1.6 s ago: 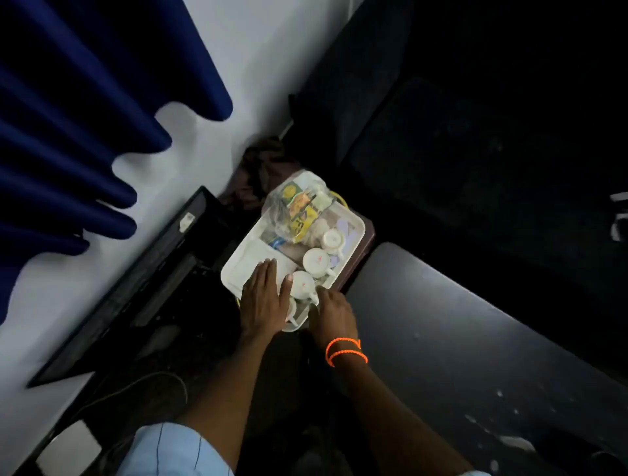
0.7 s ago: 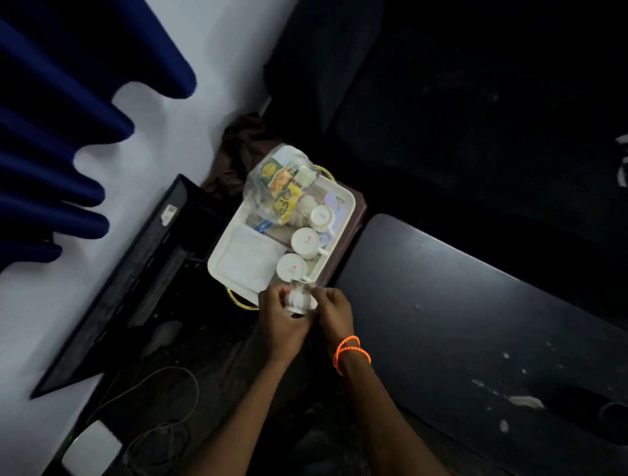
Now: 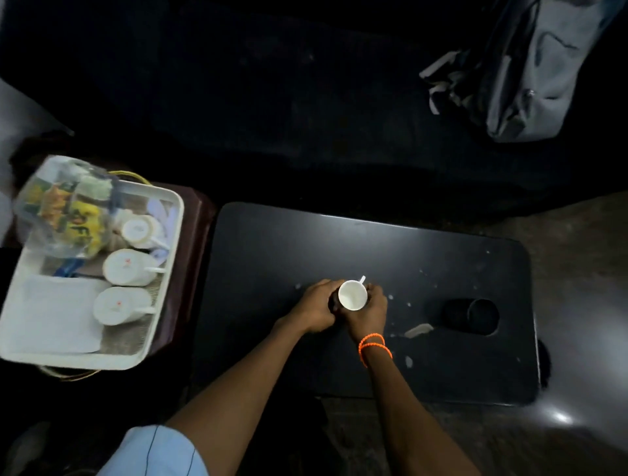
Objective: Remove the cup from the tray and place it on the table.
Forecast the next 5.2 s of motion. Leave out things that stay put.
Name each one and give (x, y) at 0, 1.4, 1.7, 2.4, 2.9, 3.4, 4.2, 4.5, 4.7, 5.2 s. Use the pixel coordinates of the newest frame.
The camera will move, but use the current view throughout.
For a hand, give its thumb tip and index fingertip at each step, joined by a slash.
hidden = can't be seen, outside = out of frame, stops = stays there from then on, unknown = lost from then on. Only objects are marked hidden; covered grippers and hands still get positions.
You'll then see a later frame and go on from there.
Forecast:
smooth white cup: (122, 305) (115, 316) (133, 308) (321, 309) (333, 310) stops
smooth white cup: (129, 267) (129, 267) (129, 267) (129, 267) (129, 267) (134, 265) (183, 265) (277, 254) (312, 271) (319, 286)
left hand: (327, 317)/(345, 288) (107, 288)/(115, 306) (121, 304)/(139, 292) (296, 318)/(318, 292) (295, 307)/(315, 277) (131, 268)/(118, 253) (172, 266)/(179, 249) (279, 277)/(269, 243) (309, 291)/(303, 258) (290, 299)/(291, 271)
right hand: (333, 305)/(357, 295) (119, 319)/(123, 299) (145, 307)/(167, 289) (302, 314)/(323, 305) (307, 324)/(334, 328) (185, 297)/(207, 277) (180, 268)/(191, 250) (283, 272)/(286, 246) (322, 282)/(321, 261) (337, 278)/(331, 266)

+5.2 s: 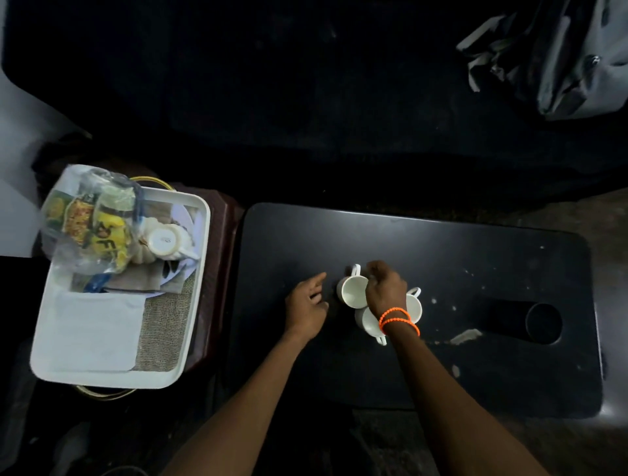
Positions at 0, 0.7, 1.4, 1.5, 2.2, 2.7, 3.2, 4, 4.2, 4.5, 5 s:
smooth white cup: (371, 322) (371, 322) (371, 322) (371, 322) (371, 322) (375, 322) (366, 338) (359, 367) stops
white ribbed cup: (167, 241) (161, 242) (343, 251) (370, 251) (390, 273) stops
left hand: (324, 306)/(323, 275) (139, 226)/(161, 234) (339, 255)/(338, 234) (367, 258)/(368, 234) (362, 278)/(354, 256) (363, 317)/(361, 310) (357, 330)/(354, 324) (348, 359)/(351, 361) (347, 363)/(347, 363) (337, 351)/(335, 344) (416, 319)/(407, 321)
right hand: (375, 283)/(367, 269) (178, 249)/(182, 251) (344, 255)/(352, 237) (369, 263)/(382, 236) (403, 287)/(421, 276) (386, 333)/(383, 333) (379, 343)/(378, 332) (377, 366)/(371, 357) (377, 370)/(372, 362) (411, 357)/(411, 350) (433, 306)/(425, 315)

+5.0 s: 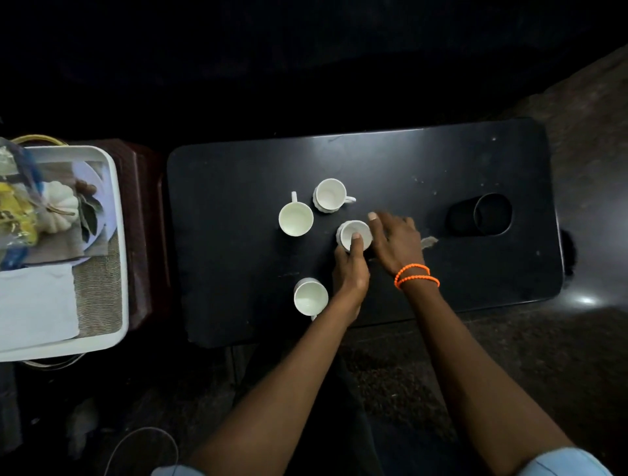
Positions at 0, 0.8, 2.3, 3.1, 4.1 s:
white ribbed cup: (354, 236) (384, 282) (379, 288) stops
white ribbed cup: (330, 195) (330, 195) (348, 207) (373, 212) (369, 213)
left hand: (356, 234)/(354, 240) (382, 279)/(380, 266) (346, 195)/(338, 193) (363, 219)/(367, 198) (323, 233)/(295, 190)
right hand: (373, 217)/(370, 230) (407, 276)/(390, 289) (370, 194)/(351, 205) (390, 209)/(385, 207) (350, 224)/(375, 206)

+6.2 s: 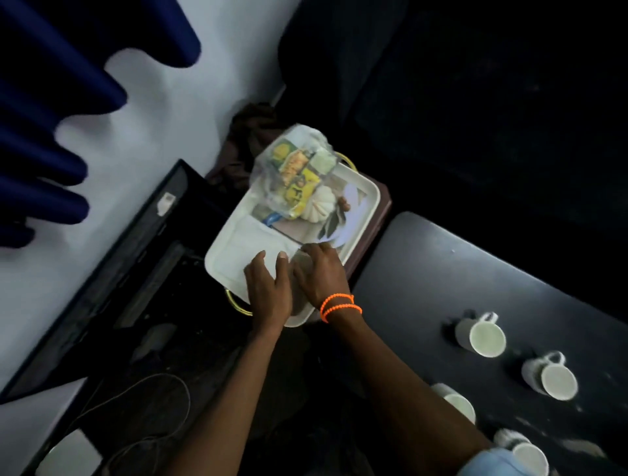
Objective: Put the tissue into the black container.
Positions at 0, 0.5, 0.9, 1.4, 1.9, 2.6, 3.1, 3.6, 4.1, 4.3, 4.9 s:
white paper tissue: (249, 251) (241, 242) (306, 240) (428, 267) (524, 315) outside outside outside outside outside outside
left hand: (282, 256)/(265, 254) (248, 252)/(257, 254) (263, 241)/(288, 235) (423, 256)/(420, 252) (512, 300)/(510, 294) outside outside outside outside outside outside
right hand: (298, 268)/(305, 252) (267, 252)/(272, 243) (321, 253)/(331, 249) (449, 259)/(434, 258) (537, 320)/(538, 311) outside outside outside outside outside outside

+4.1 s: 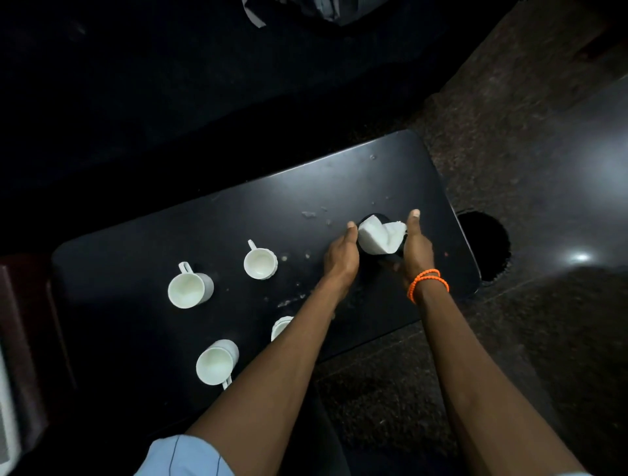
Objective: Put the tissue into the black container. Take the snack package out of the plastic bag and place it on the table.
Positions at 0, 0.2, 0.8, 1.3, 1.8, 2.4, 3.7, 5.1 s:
white paper tissue: (380, 237) (377, 241) (361, 281) stops
black cylindrical container: (375, 237) (373, 241) (354, 273) stops
clear plastic zip bag: outside outside outside outside outside outside outside (69, 317)
red and brown snack packet: outside outside outside outside outside outside hidden (10, 305)
yellow snack packet: outside outside outside outside outside outside outside (46, 316)
left hand: (353, 222)/(356, 234) (351, 222)/(354, 239) (338, 271)/(333, 266) (316, 266)/(327, 266) (111, 257)/(146, 246) outside outside (21, 344)/(19, 322)
right hand: (412, 209)/(388, 229) (418, 214)/(384, 231) (399, 252)/(362, 270) (398, 243)/(370, 260) (223, 198)/(237, 202) outside outside (14, 296)/(25, 305)

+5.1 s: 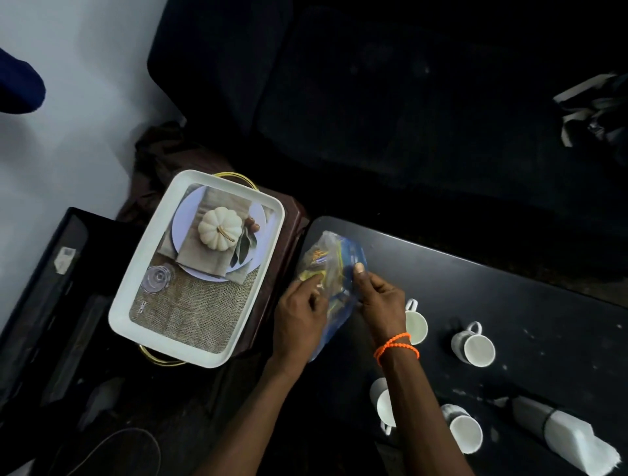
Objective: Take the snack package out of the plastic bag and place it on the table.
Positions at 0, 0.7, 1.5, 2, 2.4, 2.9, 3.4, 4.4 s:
clear plastic zip bag: (329, 287) (319, 287) (315, 286) (316, 286) (295, 277) (308, 291) (312, 295) (255, 279)
red and brown snack packet: (318, 257) (325, 260) (309, 260) (301, 259) (380, 233) (355, 270) stops
yellow snack packet: (319, 276) (311, 291) hidden hidden (294, 286) (299, 291) (313, 282) (345, 259)
left hand: (316, 295)/(320, 275) (277, 258)/(281, 246) (276, 254)/(282, 245) (276, 250)/(284, 248) (250, 243)/(256, 249) (268, 258)/(277, 254) (276, 262)/(291, 263) (203, 246)/(209, 237)
right hand: (356, 268)/(345, 273) (376, 264)/(378, 253) (301, 259)/(293, 266) (309, 261)/(302, 265) (414, 243)/(417, 231) (351, 285)/(350, 284) (295, 292)/(292, 275) (370, 267)/(362, 256)

